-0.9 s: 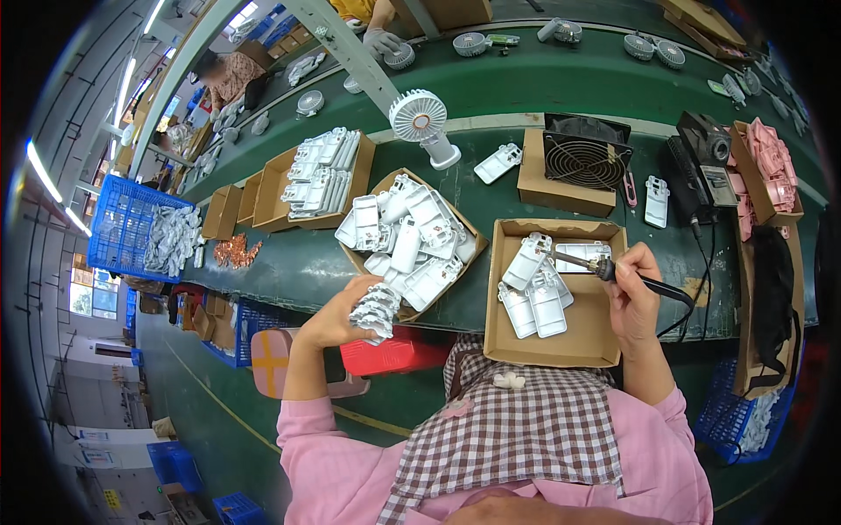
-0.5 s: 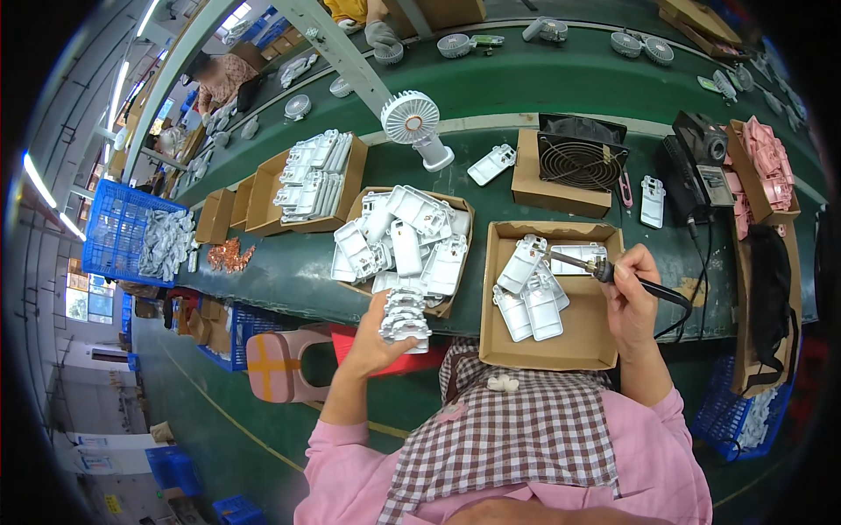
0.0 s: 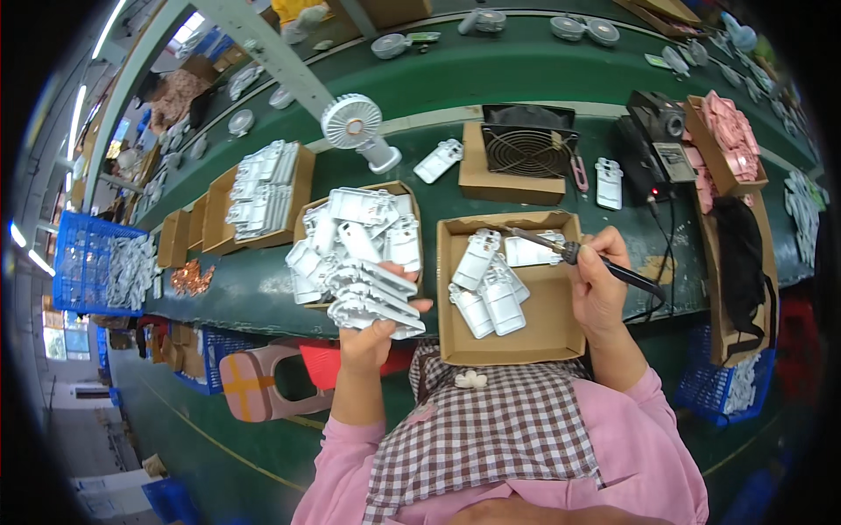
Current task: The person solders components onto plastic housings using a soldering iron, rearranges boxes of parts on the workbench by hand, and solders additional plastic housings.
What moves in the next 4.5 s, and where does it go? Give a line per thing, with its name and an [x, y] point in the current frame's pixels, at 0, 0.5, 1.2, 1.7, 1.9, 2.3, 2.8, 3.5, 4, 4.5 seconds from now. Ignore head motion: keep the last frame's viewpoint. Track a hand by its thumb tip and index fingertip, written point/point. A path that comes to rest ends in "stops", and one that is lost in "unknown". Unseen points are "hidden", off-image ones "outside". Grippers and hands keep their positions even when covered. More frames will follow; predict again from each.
soldering iron: [585, 259] [591, 263] [560, 266] [555, 266] [555, 266] [557, 266] [559, 265] [555, 264] [570, 267] [553, 271]
stack of white plastic housings: [373, 297] [463, 240] [467, 232] stops
white plastic housing: hidden [480, 259] [487, 250] [487, 249] [487, 249] [487, 249] [488, 249] [490, 251] [499, 257] [526, 261]
left hand: [395, 319]/[386, 266] [485, 259]/[471, 229] [496, 249]/[460, 216] unknown
right hand: [584, 249]/[595, 252] [594, 252]/[606, 263] [554, 257]/[569, 263] [553, 255]/[567, 264] [551, 257]/[567, 265] [554, 255]/[568, 263] [555, 255]/[569, 264] [550, 255]/[564, 262] [574, 259]/[584, 265] [551, 262]/[562, 269]

